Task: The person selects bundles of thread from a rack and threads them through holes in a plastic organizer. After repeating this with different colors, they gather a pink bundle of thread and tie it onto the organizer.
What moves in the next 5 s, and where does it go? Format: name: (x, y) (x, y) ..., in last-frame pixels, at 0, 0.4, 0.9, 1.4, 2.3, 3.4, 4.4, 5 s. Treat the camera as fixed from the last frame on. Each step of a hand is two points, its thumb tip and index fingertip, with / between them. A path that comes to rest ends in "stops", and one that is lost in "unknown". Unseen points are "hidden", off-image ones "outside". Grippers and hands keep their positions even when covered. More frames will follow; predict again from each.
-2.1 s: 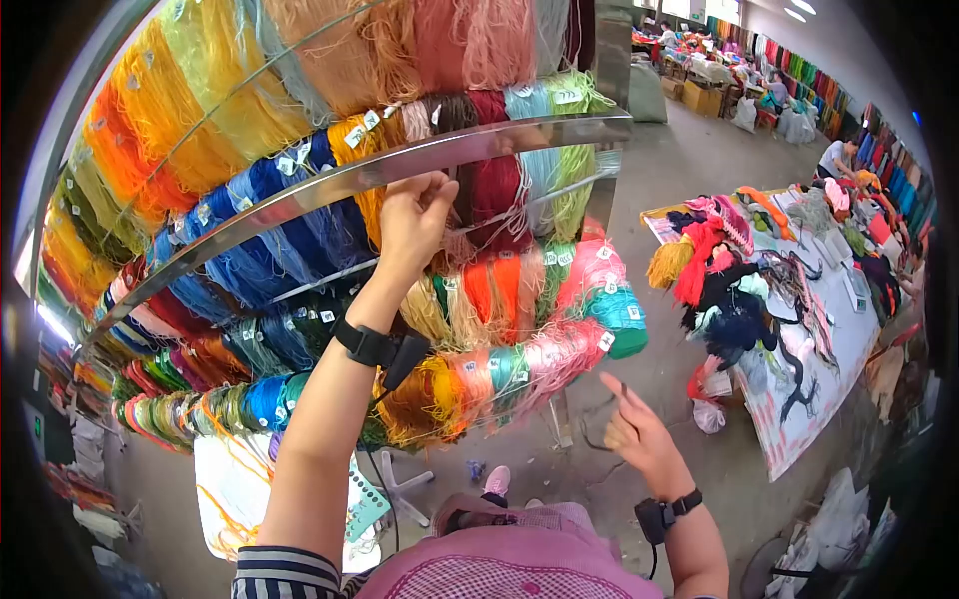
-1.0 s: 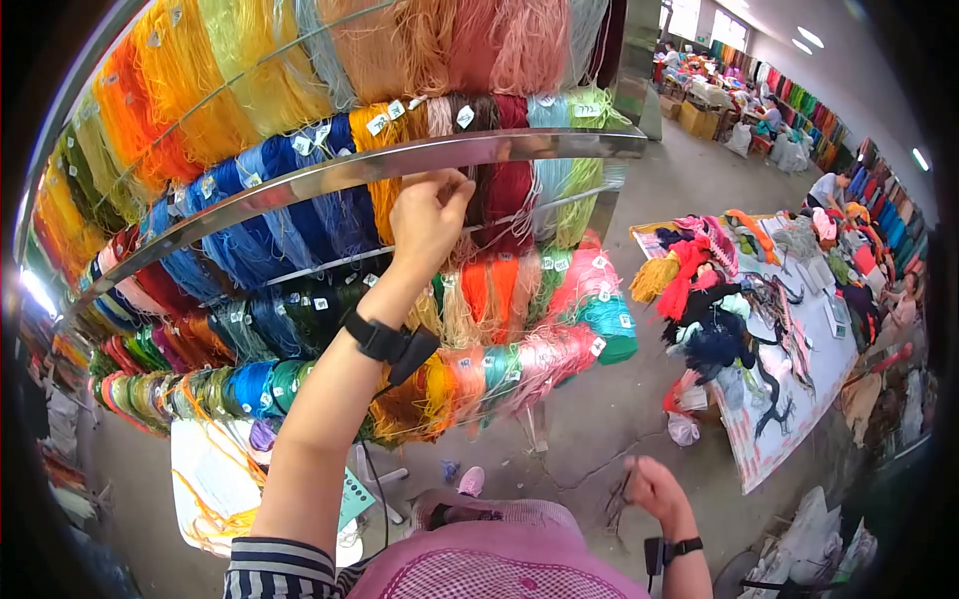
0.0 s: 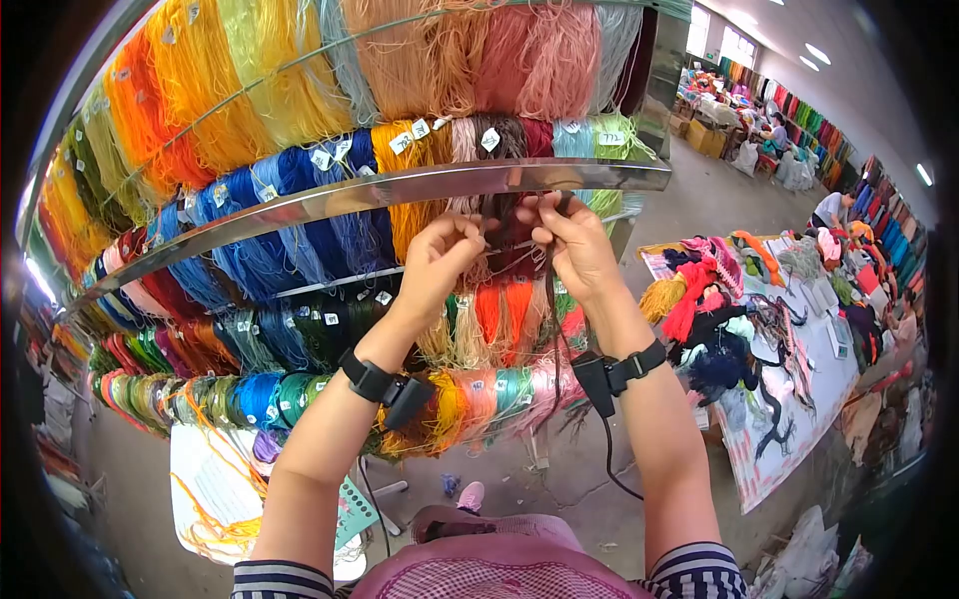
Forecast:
brown thread bundle: (553, 314) (561, 386) (617, 506) (545, 305) (590, 477) (554, 368) (574, 518) (385, 542)
left hand: (478, 241)/(475, 238) (514, 224)/(505, 214) (482, 234)/(490, 240) (497, 249)/(504, 256) (510, 221)/(492, 201) (525, 353)/(525, 345) (549, 480)/(595, 482) (371, 535)/(396, 525)
right hand: (546, 198)/(546, 199) (575, 345)/(566, 355) (621, 456)/(624, 469) (505, 210)/(500, 211) (618, 525)/(623, 530) (536, 257)/(528, 266) (579, 540)/(556, 529) (411, 549)/(403, 536)

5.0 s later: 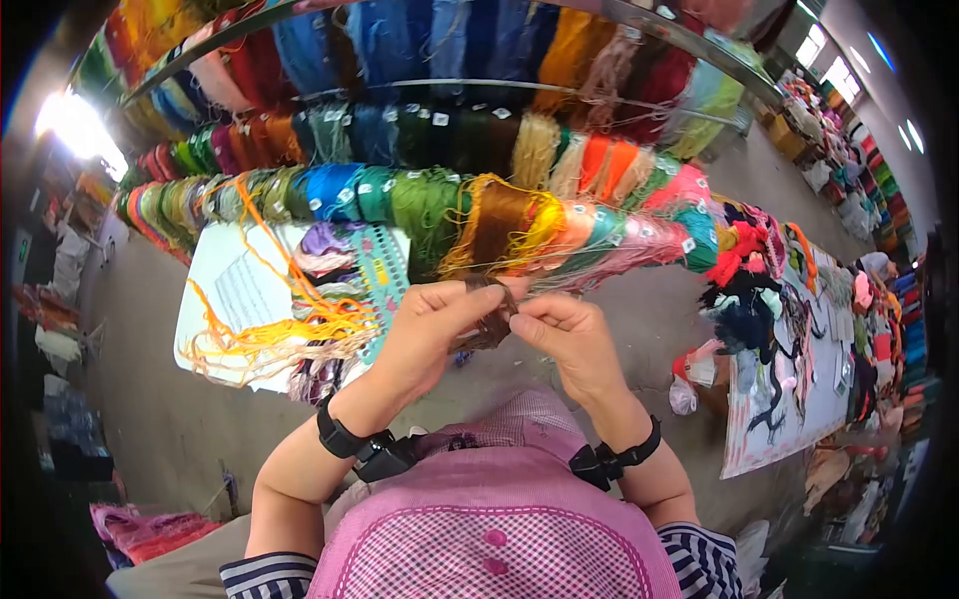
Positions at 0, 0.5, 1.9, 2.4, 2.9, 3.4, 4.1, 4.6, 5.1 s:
brown thread bundle: (489, 311) (367, 340) (358, 342) (330, 345) (326, 337) (331, 336) (331, 356) stops
left hand: (483, 293)/(509, 291) (362, 335)/(388, 333) (352, 329)/(375, 335) (319, 329)/(343, 333) (305, 327)/(332, 327) (333, 350)/(340, 341) (313, 336)/(334, 345) (312, 337)/(344, 331) (306, 341)/(332, 342)
right hand: (518, 325)/(510, 309) (394, 358)/(386, 346) (378, 351)/(376, 344) (351, 352)/(349, 343) (342, 346)/(340, 331) (352, 348)/(351, 338) (348, 364)/(347, 348) (340, 357)/(337, 347) (345, 355)/(344, 347)

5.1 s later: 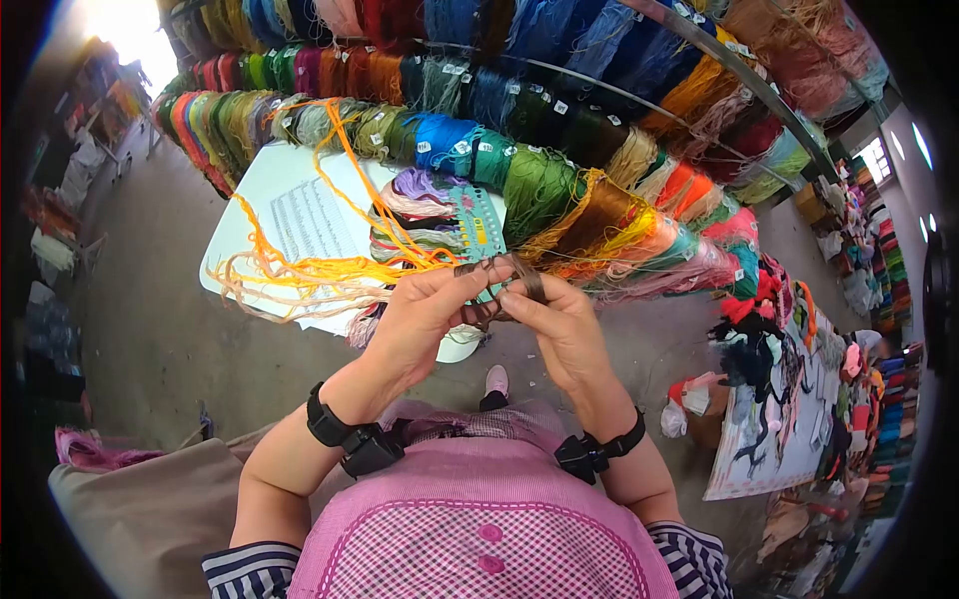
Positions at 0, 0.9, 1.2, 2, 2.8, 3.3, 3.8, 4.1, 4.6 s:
brown thread bundle: (494, 288) (493, 275) (452, 260) (339, 306) (465, 307) (456, 298) (453, 296) (438, 289) (437, 289)
brown thread bundle: hidden hidden (377, 303) (291, 305) (419, 305) (417, 307) (416, 299) (389, 293) (384, 291)
left hand: (476, 271)/(500, 278) (486, 289)/(492, 288) (215, 234)/(210, 248) (280, 284)/(292, 287) (449, 317)/(446, 323) (448, 311)/(453, 302) (444, 305)/(448, 308) (413, 300)/(420, 302) (413, 294)/(423, 298)
right hand: (512, 295)/(503, 287) (502, 291)/(490, 279) (637, 284)/(645, 298) (625, 305)/(630, 308) (499, 298)/(502, 293) (463, 306)/(466, 296) (453, 311)/(458, 295) (462, 303)/(470, 286) (471, 304)/(474, 291)

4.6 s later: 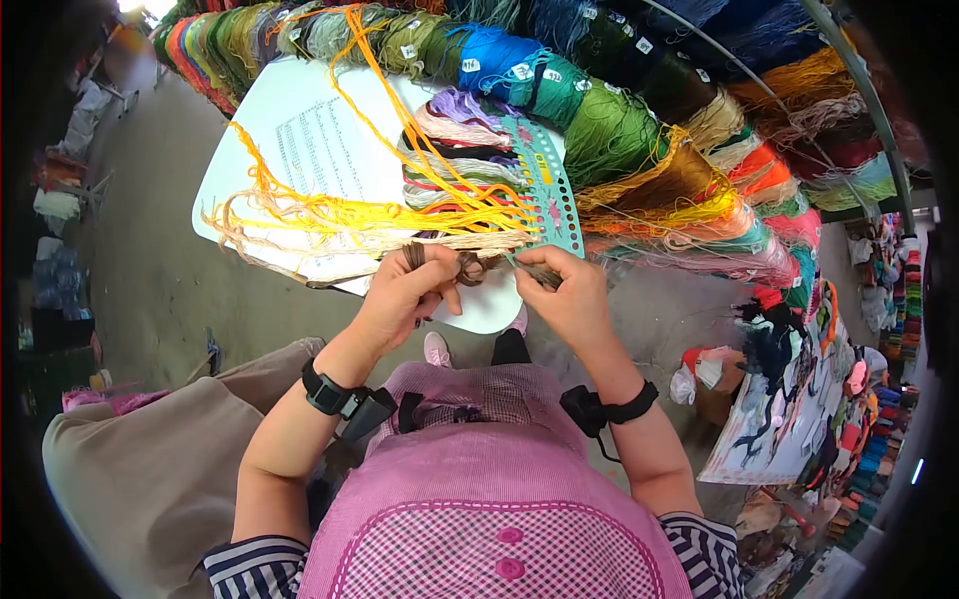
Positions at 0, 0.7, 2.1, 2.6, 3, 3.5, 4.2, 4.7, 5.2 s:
brown thread bundle: (487, 265) (502, 282) (445, 273) (373, 258) stops
brown thread bundle: (414, 256) (467, 276) (374, 285) (363, 284) (544, 333) (612, 344) (600, 303) (611, 299) (614, 293)
teal plastic thread organizer: (545, 189) (549, 190) (545, 191) (518, 155) stops
left hand: (453, 263)/(465, 268) (502, 306)/(526, 279) (433, 297)/(425, 299) (397, 284)/(410, 246) (543, 296)/(547, 322) (620, 330)/(632, 338) (614, 261)/(629, 271) stops
right hand: (521, 275)/(527, 258) (513, 283)/(534, 238) (531, 256)/(521, 233) (521, 258)/(505, 252) (572, 329)/(555, 325) (625, 358)/(615, 339) (619, 310)/(618, 292) (632, 294)/(616, 286) (623, 290)/(614, 280)

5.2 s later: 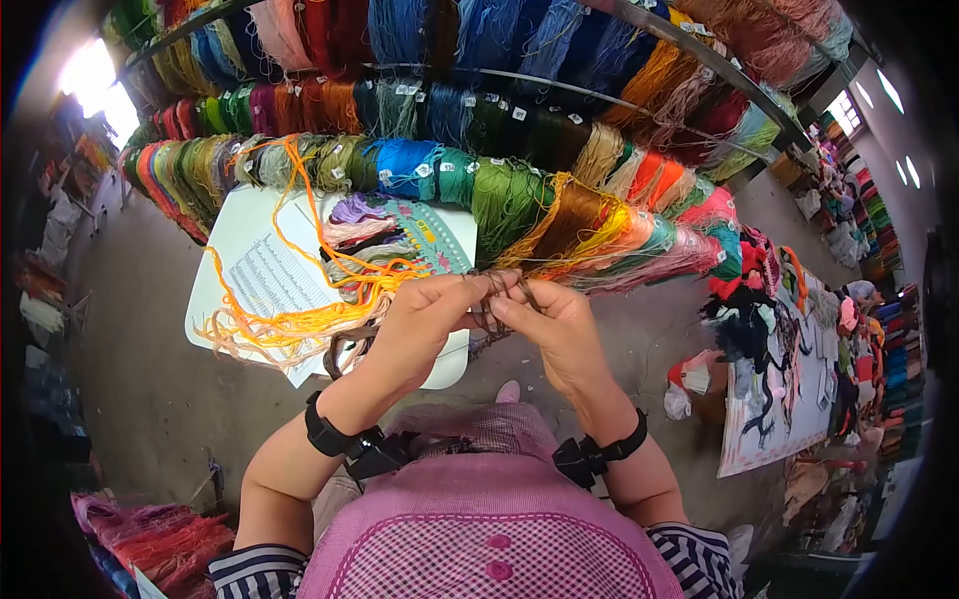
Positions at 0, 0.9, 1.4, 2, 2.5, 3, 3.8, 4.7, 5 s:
brown thread bundle: (493, 310) (508, 308) (622, 292) (721, 284) (757, 225) (753, 197) (752, 198) (676, 407) (672, 398)
left hand: (479, 282)/(503, 291) (484, 276)/(506, 290) (603, 214)/(630, 249) (727, 106)/(719, 94) (724, 164)/(728, 161) (719, 99)/(705, 94) (721, 103)/(718, 108) (556, 117)/(556, 116) (418, 126)/(417, 115)
right hand: (499, 305)/(494, 302) (515, 312)/(508, 295) (628, 265)/(609, 258) (753, 268)/(742, 251) (768, 177)/(754, 163) (753, 144)/(741, 136) (752, 145)/(739, 142) (719, 427)/(723, 431) (681, 381)/(689, 375)

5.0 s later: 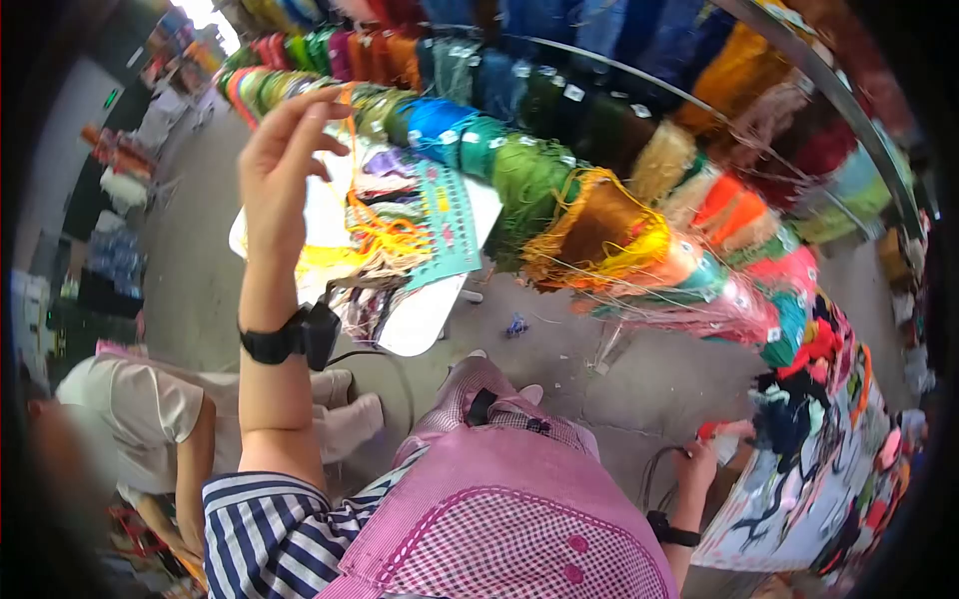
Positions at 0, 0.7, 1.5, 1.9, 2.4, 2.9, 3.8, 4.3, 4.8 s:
brown thread bundle: (656, 467) (425, 263) (425, 273) (412, 268) (421, 272) (387, 270) (327, 302) (330, 283) (385, 276)
teal plastic thread organizer: (447, 225) (428, 209) (418, 206) (425, 204) (418, 197) (421, 203) (448, 214) stops
left hand: (321, 109)/(338, 95) (409, 280)/(423, 274) (413, 279)/(423, 282) (377, 269)/(388, 272) (416, 280)/(430, 273) (342, 268)/(367, 258) (221, 287)/(229, 294) (394, 285)/(398, 279) (370, 281)/(376, 276)
right hand: (675, 454)/(687, 452) (434, 265)/(439, 266) (419, 281)/(426, 271) (424, 276)/(435, 262) (423, 266)/(425, 252) (419, 263)/(425, 295) (450, 263)/(442, 269) (452, 254)/(443, 263) (449, 257)/(449, 269)

